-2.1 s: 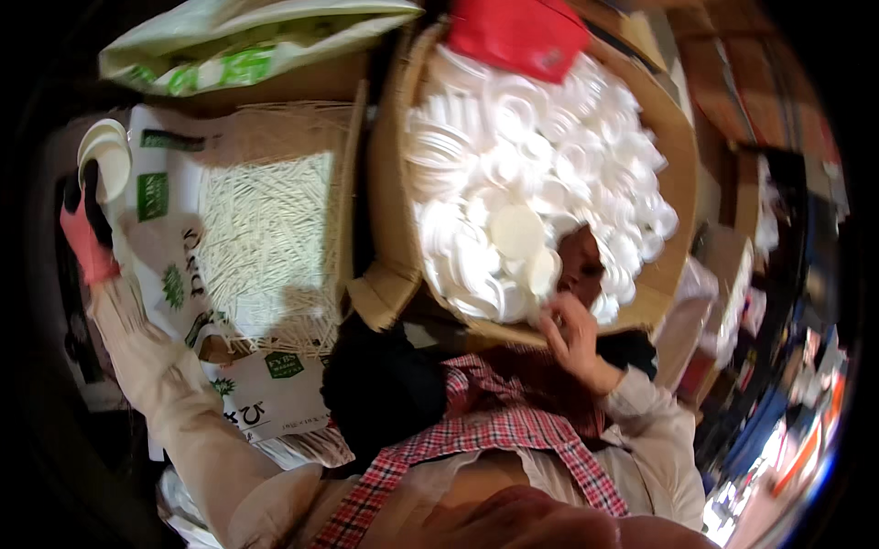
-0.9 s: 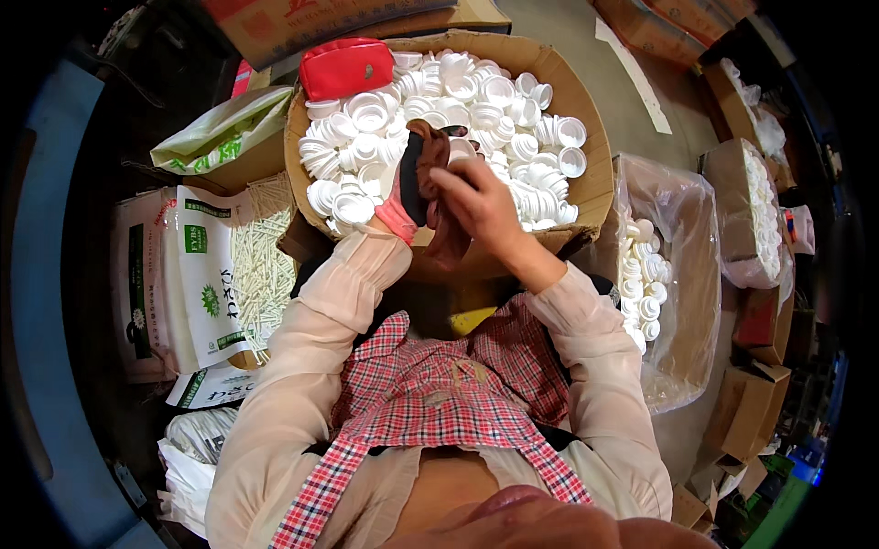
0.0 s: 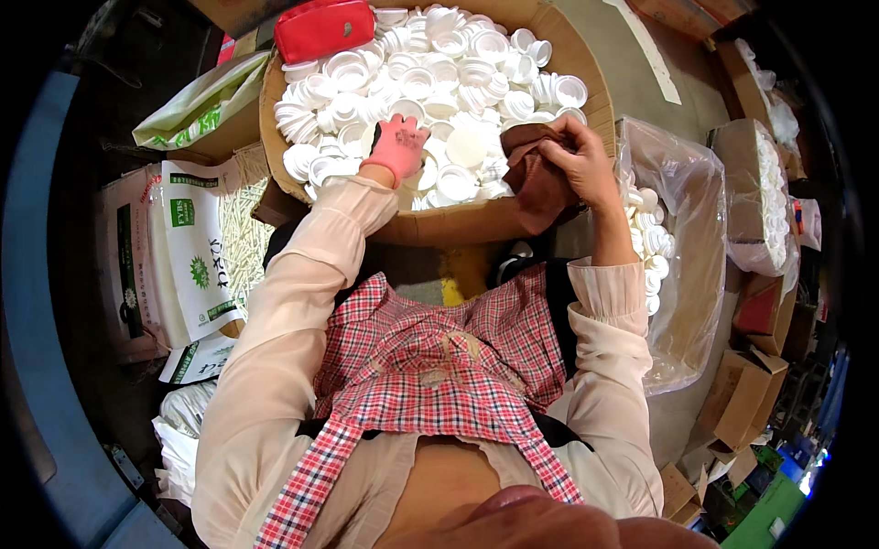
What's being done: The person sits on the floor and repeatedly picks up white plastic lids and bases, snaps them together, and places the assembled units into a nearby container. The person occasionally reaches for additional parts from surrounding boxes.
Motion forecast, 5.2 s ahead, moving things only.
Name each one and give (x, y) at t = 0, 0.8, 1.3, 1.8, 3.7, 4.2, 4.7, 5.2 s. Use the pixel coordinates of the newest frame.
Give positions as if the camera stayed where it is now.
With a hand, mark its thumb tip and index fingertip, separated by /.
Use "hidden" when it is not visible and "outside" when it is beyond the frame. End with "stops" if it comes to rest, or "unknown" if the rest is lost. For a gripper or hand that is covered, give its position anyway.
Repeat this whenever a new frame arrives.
brown cloth: (536, 176) (437, 165) (510, 167) (488, 174) (462, 157) (439, 134) (433, 155) (363, 168)
round cream plastic base: hidden (433, 111) (474, 124) (513, 110) stops
round cream plastic base: (406, 176) (406, 176) (406, 176) (406, 176) (414, 127) (384, 114) (403, 134) (339, 98)
left hand: (416, 154)/(418, 139) (413, 105)/(433, 122) (447, 102)/(454, 101) (416, 156)/(397, 130) (398, 127)/(396, 93) (355, 90)/(410, 87) (406, 124)/(416, 116) (296, 76)/(361, 55)
right hand: (541, 146)/(543, 138) (424, 152)/(414, 137) (517, 128)/(522, 125) (494, 141)/(494, 132) (466, 144)/(468, 123) (409, 165)/(400, 146) (428, 116)/(429, 106) (544, 163)/(534, 143)

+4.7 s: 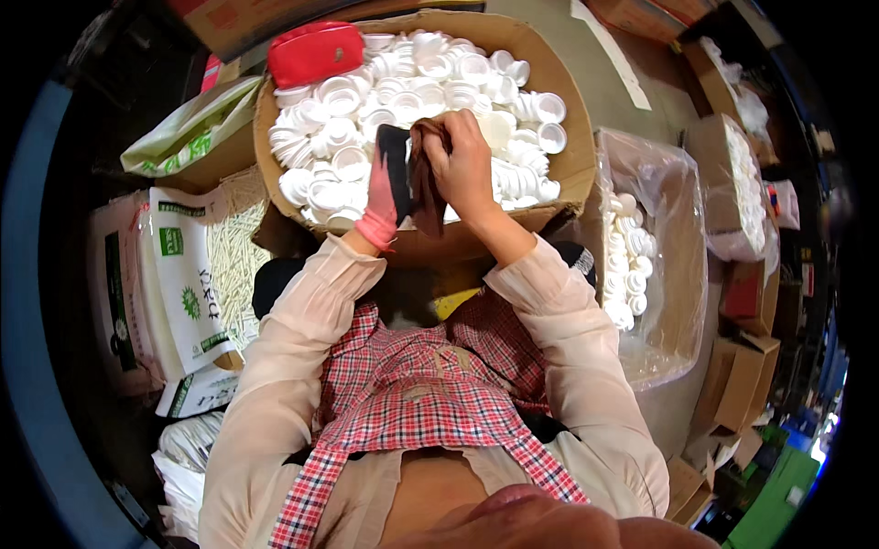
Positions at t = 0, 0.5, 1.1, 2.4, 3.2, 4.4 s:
brown cloth: (427, 176) (368, 195) stops
round cream plastic base: (409, 154) (357, 119) (398, 137) (413, 130) (412, 132) (629, 287)
white domed plastic lid: hidden (531, 151) (508, 121) (440, 134) (436, 133) (632, 287)
left hand: (406, 146)/(414, 138) (299, 98)/(363, 78) (364, 107)/(417, 111) (410, 136)/(432, 105) (440, 146)/(438, 106) (404, 144)/(417, 137)
right hand: (428, 137)/(428, 128) (529, 178)/(518, 160) (531, 127)/(526, 103) (441, 170)/(458, 108) (467, 134)/(469, 100) (635, 287)/(640, 288)

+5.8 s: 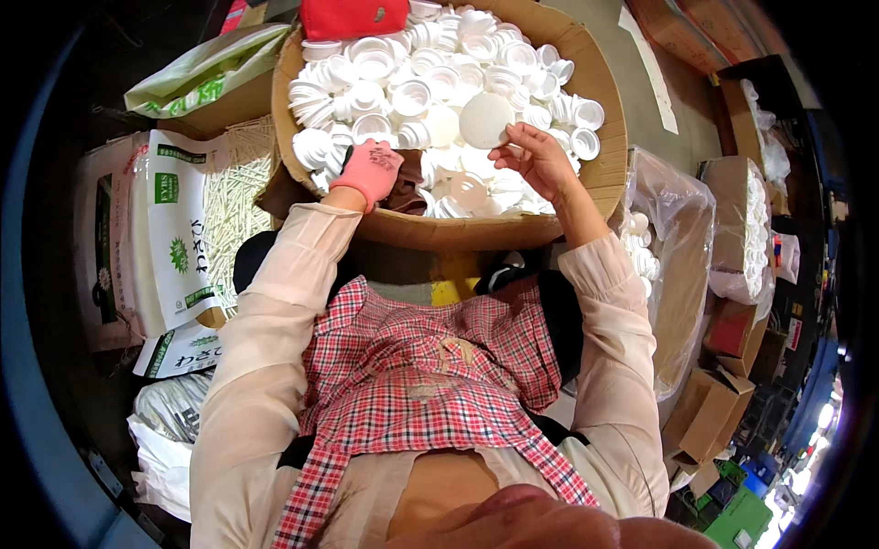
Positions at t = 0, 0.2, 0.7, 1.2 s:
brown cloth: (407, 185) (437, 156) hidden hidden
round cream plastic base: (486, 121) (472, 135) (452, 138) (412, 125)
left hand: (391, 179)/(394, 157) (411, 154)/(412, 125) (395, 116)/(428, 110) (389, 80)/(430, 87)
right hand: (511, 129)/(511, 139) (479, 142)/(482, 154) (466, 159)/(466, 140) (561, 176)/(556, 168)

